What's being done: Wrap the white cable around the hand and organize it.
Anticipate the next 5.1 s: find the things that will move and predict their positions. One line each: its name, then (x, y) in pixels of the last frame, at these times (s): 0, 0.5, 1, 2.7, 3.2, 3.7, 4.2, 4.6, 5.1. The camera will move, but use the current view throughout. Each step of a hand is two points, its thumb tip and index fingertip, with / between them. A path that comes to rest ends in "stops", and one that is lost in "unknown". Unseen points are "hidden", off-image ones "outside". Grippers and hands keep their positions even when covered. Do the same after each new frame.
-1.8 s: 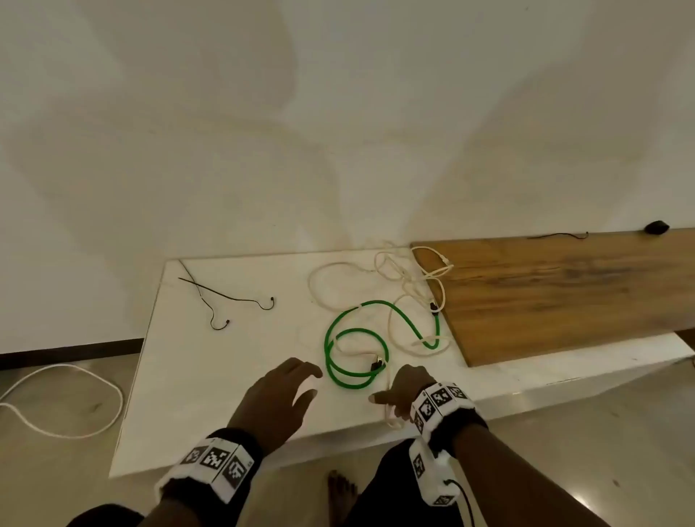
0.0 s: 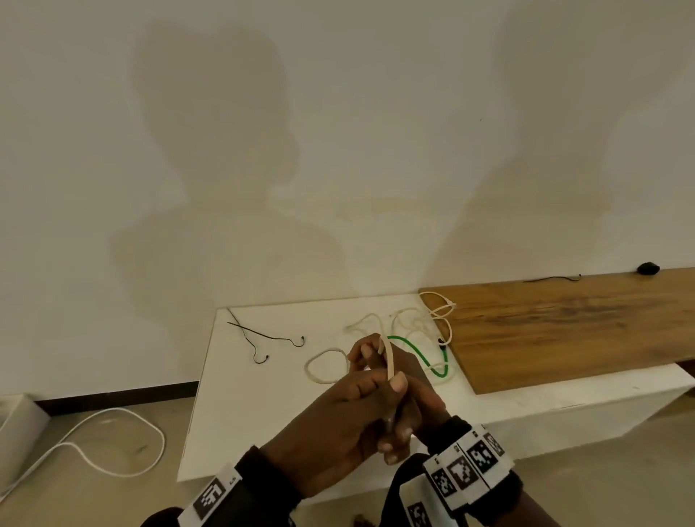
white cable: (388, 359) (335, 340) (338, 392) hidden (396, 385) (386, 400) (375, 415) (366, 427) (338, 431)
left hand: (408, 380)/(443, 403) (333, 276)/(347, 242) (325, 350)/(346, 341) unknown

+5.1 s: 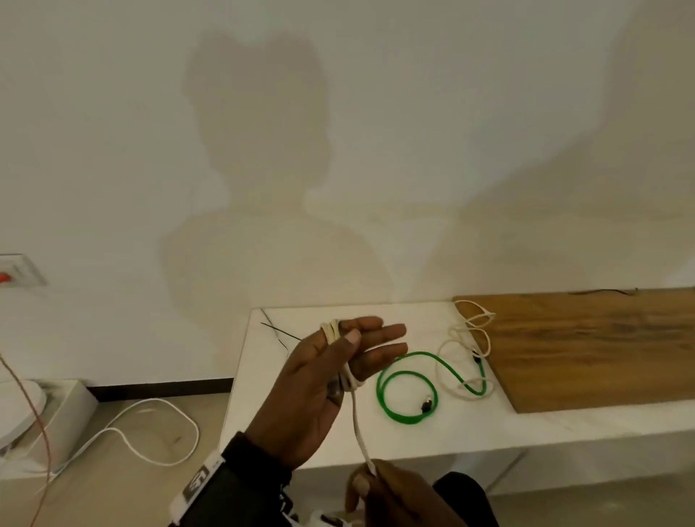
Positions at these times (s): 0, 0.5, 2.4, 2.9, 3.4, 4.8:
white cable: (376, 444) (348, 445) (394, 449) (368, 387) (349, 400) (357, 381)

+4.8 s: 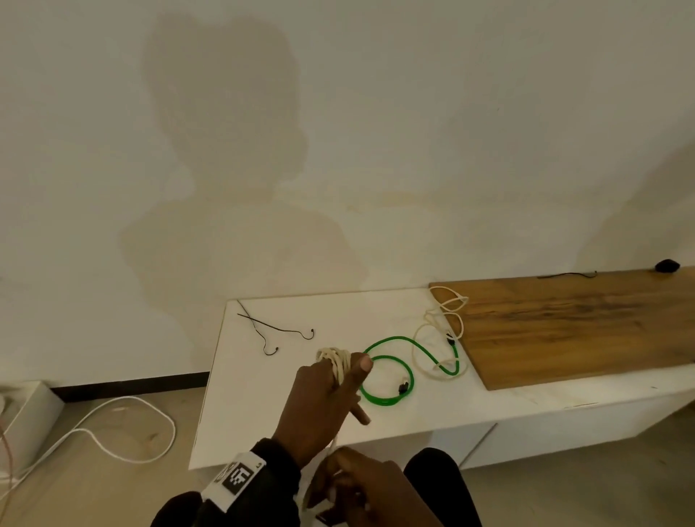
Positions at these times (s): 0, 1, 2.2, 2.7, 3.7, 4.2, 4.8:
white cable: (336, 364) (421, 444) (342, 368) (377, 391) (365, 388) (368, 391) (347, 386)
left hand: (370, 361)/(369, 380) (464, 492)/(455, 490) (354, 343)/(383, 359) (371, 355)/(416, 381) (409, 381)/(406, 417) unknown
right hand: (332, 462)/(318, 444) (467, 233)/(500, 268) (359, 424)/(348, 425) (357, 433)/(361, 415) (368, 419)/(383, 393) (385, 431)/(377, 408) (378, 391)/(362, 405)

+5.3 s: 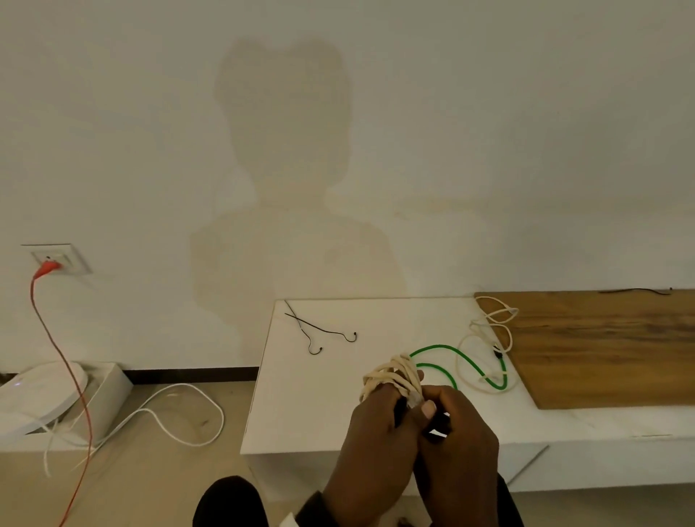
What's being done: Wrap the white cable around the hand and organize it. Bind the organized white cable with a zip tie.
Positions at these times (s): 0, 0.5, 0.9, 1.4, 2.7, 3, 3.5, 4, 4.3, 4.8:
white cable: (393, 379) (354, 379) (288, 365) (275, 350) (314, 340) (346, 351) (363, 364) (366, 362) (368, 360) (394, 376)
white zip tie: hidden hidden hidden hidden (382, 333) (412, 391) (448, 410) (461, 417) (467, 413) (462, 422)
left hand: (424, 394)/(424, 394) (359, 384)/(374, 391) (286, 374)/(286, 381) (274, 356)/(281, 356) (317, 346)/(323, 343) (340, 351)/(352, 356) (359, 359)/(373, 365) (364, 359)/(376, 362) (375, 365)/(381, 360) (399, 387)/(403, 386)
right hand: (411, 390)/(403, 380) (344, 431)/(351, 405) (347, 343)/(348, 347) (319, 323)/(315, 325) (384, 342)/(379, 341) (434, 410)/(425, 399) (474, 427)/(468, 421) (491, 452)/(483, 432) (498, 445)/(491, 426) (482, 423)/(475, 420)

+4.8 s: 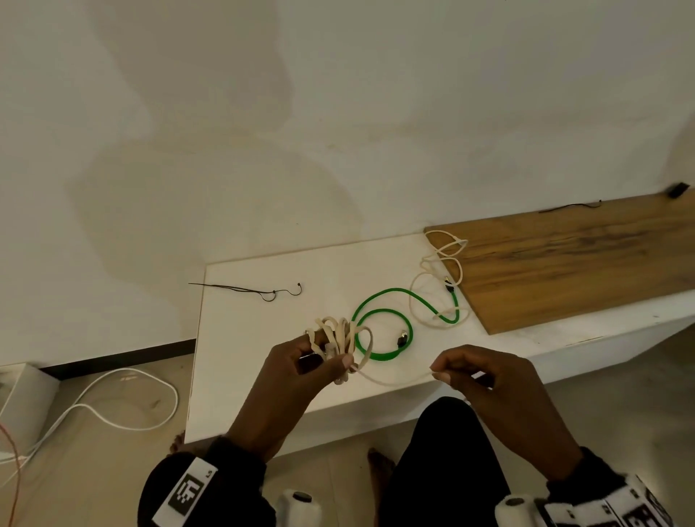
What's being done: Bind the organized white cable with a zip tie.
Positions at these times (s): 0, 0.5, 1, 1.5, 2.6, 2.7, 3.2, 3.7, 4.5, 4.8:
white cable: (339, 343) (359, 348) (366, 371) (368, 370) (371, 375) (371, 375) (377, 363) (364, 354) (329, 362) (347, 363)
white zip tie: (418, 379) (410, 378) (495, 419) (509, 431) hidden hidden hidden hidden (388, 443) (407, 461)
left hand: (346, 355)/(351, 351) (378, 360)/(374, 364) (371, 368)/(382, 372) (373, 358)/(382, 364) (363, 391)/(372, 376) (372, 389)/(370, 372) (396, 399)/(377, 364) (370, 390)/(380, 379) (339, 367)/(338, 350) (347, 363)/(357, 350)
right hand: (439, 376)/(432, 375) (385, 377)/(383, 354) (390, 371)/(379, 373) (348, 403)/(373, 364) (369, 380)/(387, 368) (368, 382)/(388, 367) (374, 376)/(395, 360) (365, 371)/(390, 353) (407, 458)/(374, 443) (420, 449)/(382, 424)

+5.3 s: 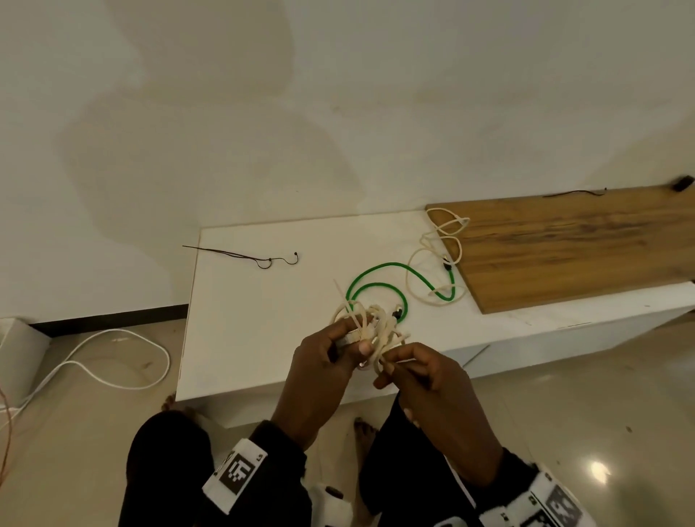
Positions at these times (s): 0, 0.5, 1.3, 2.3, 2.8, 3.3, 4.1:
white cable: (369, 331) (375, 336) (399, 389) (386, 329) (349, 332) (352, 340) (354, 332)
white zip tie: (384, 367) (393, 355) (455, 425) (398, 396) (401, 368) (396, 406) (395, 401)
left hand: (366, 340)/(373, 316) (388, 363)/(394, 354) (409, 410)/(411, 403) (387, 323)/(392, 345) (370, 343)/(361, 333) (378, 360)/(368, 343) (381, 358)/(372, 330)
right hand: (388, 359)/(379, 364) (398, 359)/(392, 366) (493, 413)/(462, 403) (381, 442)/(364, 421) (447, 359)/(415, 361) (430, 360)/(413, 375) (440, 367)/(416, 371)

